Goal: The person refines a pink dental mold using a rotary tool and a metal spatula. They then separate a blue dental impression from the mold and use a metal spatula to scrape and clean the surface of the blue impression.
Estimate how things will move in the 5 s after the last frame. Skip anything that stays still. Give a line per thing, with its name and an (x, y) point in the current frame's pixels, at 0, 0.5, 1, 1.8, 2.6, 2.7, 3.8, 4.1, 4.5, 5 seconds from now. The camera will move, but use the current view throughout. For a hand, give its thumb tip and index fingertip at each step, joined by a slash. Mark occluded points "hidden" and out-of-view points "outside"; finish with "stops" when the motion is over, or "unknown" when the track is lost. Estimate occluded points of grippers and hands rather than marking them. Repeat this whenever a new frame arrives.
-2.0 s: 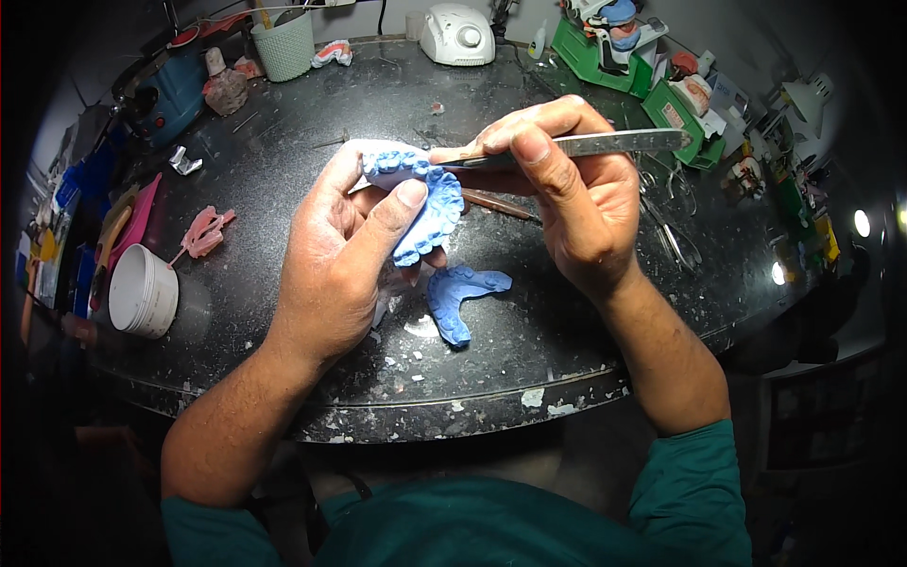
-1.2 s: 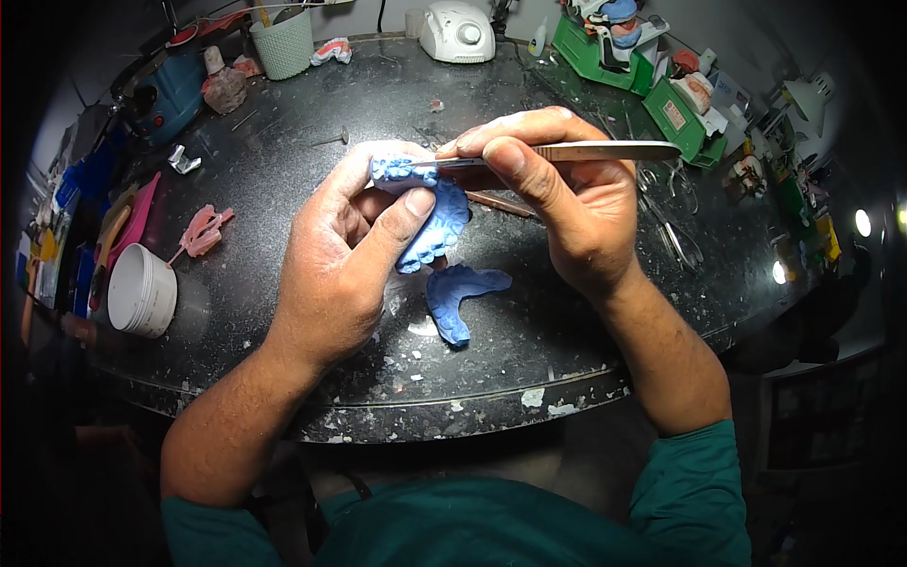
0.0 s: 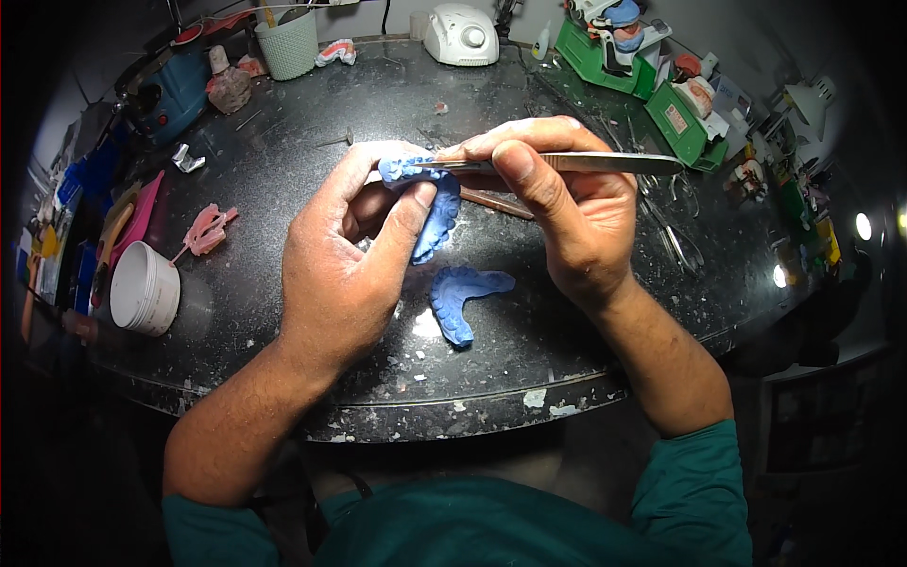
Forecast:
blue upper dental cast: (431, 206) (428, 208) (427, 202) (421, 204) (409, 209) (408, 209) (407, 186) (395, 179) (384, 170) (389, 175)
flat metal scalpel: (546, 163) (542, 163) (554, 145) (564, 157) (561, 161) (559, 160) (578, 158) (569, 194) (565, 230) (542, 278)
left hand: (425, 196)/(424, 158) (425, 196)/(422, 163) (420, 186)/(420, 155) (413, 185)/(423, 150) (404, 194)/(425, 154) (401, 193)/(422, 153) (398, 168)/(403, 137) (383, 161)/(385, 139) (368, 152)/(369, 109) (374, 160)/(386, 119)
right hand: (499, 163)/(480, 149) (495, 164)/(475, 153) (524, 140)/(500, 125) (527, 151)/(504, 137) (532, 153)/(497, 150) (525, 154)/(491, 151) (549, 147)/(528, 135) (509, 190)/(491, 179) (466, 245)/(464, 209) (468, 267)/(467, 251)

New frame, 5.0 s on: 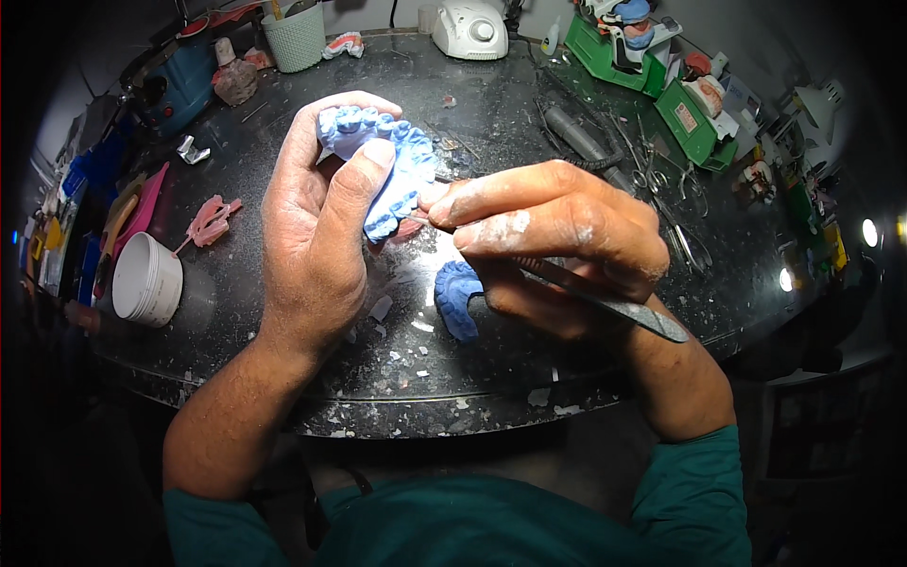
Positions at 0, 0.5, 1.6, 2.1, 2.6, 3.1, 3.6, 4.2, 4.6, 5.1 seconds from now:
flat metal scalpel: (550, 274) (544, 277) (548, 301) (550, 301) (550, 300) (551, 297) (554, 295) (555, 281) (559, 276) (556, 273)
left hand: (379, 150)/(392, 108) (376, 152)/(391, 121) (371, 157)/(381, 109) (374, 156)/(383, 113) (374, 159)/(382, 112) (371, 157)/(381, 111) (369, 158)/(380, 107) (363, 161)/(374, 101) (368, 162)/(378, 108) (364, 155)/(386, 109)
right hand: (474, 261)/(473, 244) (463, 260)/(466, 245) (469, 260)/(486, 266) (471, 266)/(483, 263) (467, 268)/(478, 263) (460, 283)/(474, 256) (466, 284)/(481, 259) (467, 256)/(482, 245) (461, 293)/(483, 236) (468, 272)/(482, 236)

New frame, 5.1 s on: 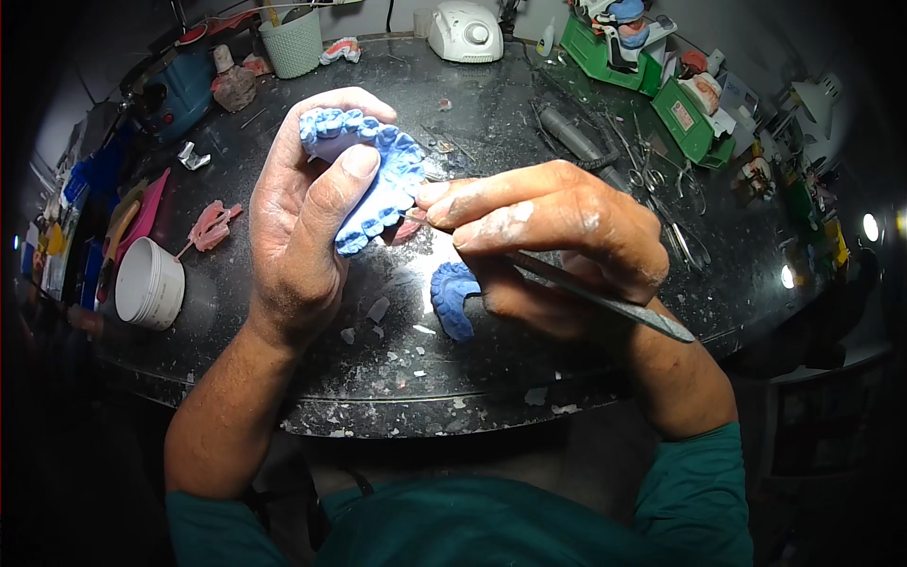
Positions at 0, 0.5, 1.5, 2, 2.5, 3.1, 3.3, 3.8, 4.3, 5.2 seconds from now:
flat metal scalpel: (546, 272) (543, 284) (536, 287) (538, 289) (537, 293) (536, 289) (537, 289) (531, 296) (529, 296) (528, 274)
left hand: (357, 160)/(378, 115) (355, 163)/(376, 116) (352, 166)/(356, 114) (349, 162)/(352, 110) (349, 164)/(352, 109) (350, 165)/(353, 112) (350, 165)/(353, 112) (351, 164)/(355, 111) (354, 162)/(359, 115) (360, 168)/(371, 117)
right hand: (460, 272)/(471, 236) (455, 288)/(468, 240) (453, 286)/(464, 247) (457, 289)/(469, 250) (455, 273)/(463, 260) (454, 284)/(465, 249) (455, 282)/(464, 248) (448, 268)/(456, 261) (447, 263)/(451, 260) (454, 244)/(464, 240)

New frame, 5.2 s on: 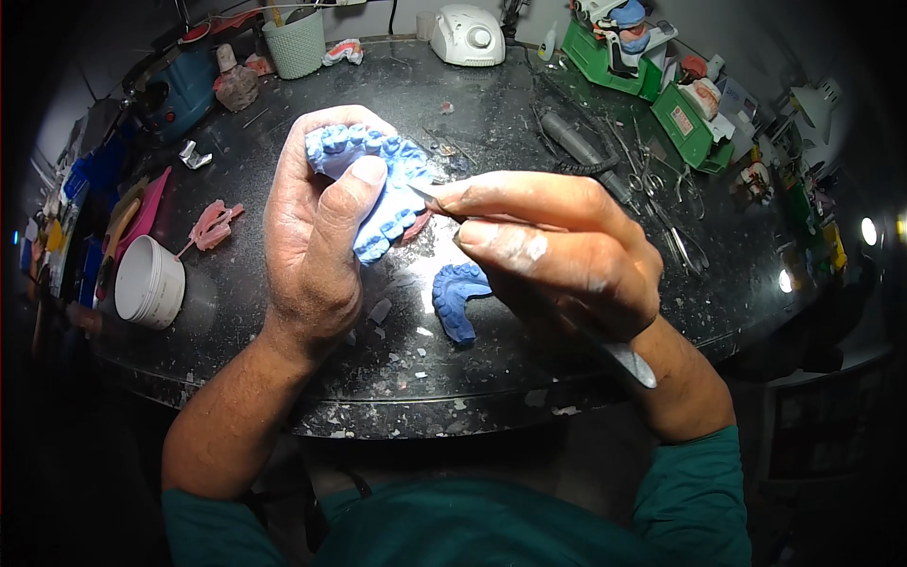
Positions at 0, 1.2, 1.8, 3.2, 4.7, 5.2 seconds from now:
blue upper dental cast: (384, 183) (375, 183) (384, 200) hidden (389, 210) (393, 219)
flat metal scalpel: (531, 276) (550, 258) (570, 208) (562, 211) (561, 211) (562, 218)
left hand: (365, 170)/(376, 118) (418, 191)/(403, 131) (444, 237)/(418, 160) unknown
right hand: (458, 247)/(468, 242) (477, 225)/(492, 203) (509, 215)/(516, 187) (485, 213)/(492, 186) (484, 207)/(494, 180) (480, 214)/(491, 191)

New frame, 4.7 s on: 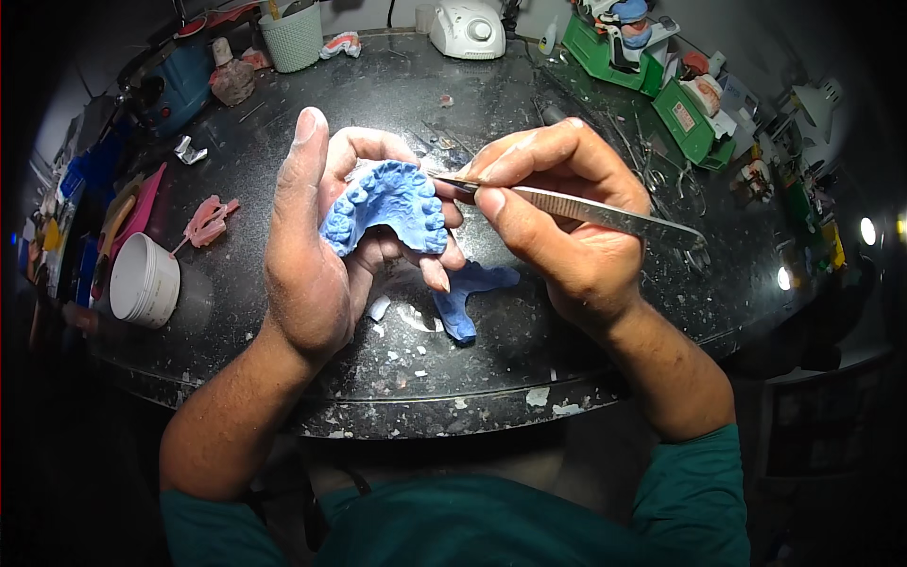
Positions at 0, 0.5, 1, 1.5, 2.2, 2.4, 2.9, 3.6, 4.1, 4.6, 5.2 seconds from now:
blue upper dental cast: (388, 204) (393, 213) (393, 215) (397, 217) (409, 262) (414, 264) (414, 266) (416, 276) (417, 281) (416, 267) (416, 275)
flat metal scalpel: (565, 206) (566, 213) (567, 216) (570, 215) (551, 261) (547, 260) (542, 264) (537, 241) (529, 225) stops
left hand: (286, 114)/(419, 163) (286, 116)/(424, 171) (293, 114)/(427, 163) (296, 116)/(436, 166) (333, 125)/(484, 197) (348, 132)/(484, 215) (345, 126)/(470, 227) (351, 127)/(472, 236) (352, 133)/(472, 247) (351, 129)/(477, 232) (361, 136)/(471, 236)
right hand: (486, 202)/(497, 173) (482, 209)/(494, 184) (484, 211)/(494, 184) (487, 208)/(495, 179) (461, 256)/(456, 236) (458, 258)/(452, 239) (453, 261)/(449, 242) (447, 257)/(441, 240) (449, 259)/(448, 249) (446, 248)/(445, 231) (446, 256)/(441, 241)

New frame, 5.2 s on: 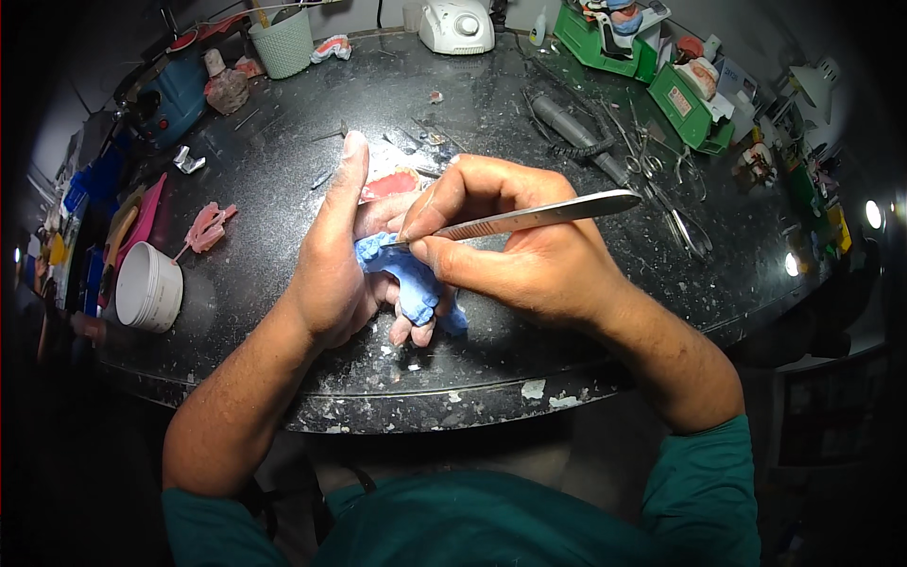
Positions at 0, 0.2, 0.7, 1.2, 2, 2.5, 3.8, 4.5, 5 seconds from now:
blue upper dental cast: (404, 269) (403, 270) (410, 264) (412, 269) (391, 202) (388, 203) (376, 192) (386, 189) (382, 170)
flat metal scalpel: (512, 221) (513, 218) (518, 209) (515, 211) (500, 296) (496, 296) (513, 271) (533, 251) (541, 242)
left hand: (343, 136)/(459, 228) (346, 138)/(456, 238) (343, 134)/(457, 240) (349, 136)/(460, 242) (315, 146)/(410, 147) (322, 144)/(413, 146) (307, 137)/(414, 136) (322, 173)/(422, 136) (381, 245)/(394, 112)
right hand: (429, 249)/(426, 234) (429, 246)/(425, 233) (428, 241)/(430, 226) (431, 238)/(433, 223) (420, 270)/(418, 239) (418, 272)/(418, 240) (439, 233)/(429, 214) (448, 220)/(443, 193) (459, 212)/(469, 180)

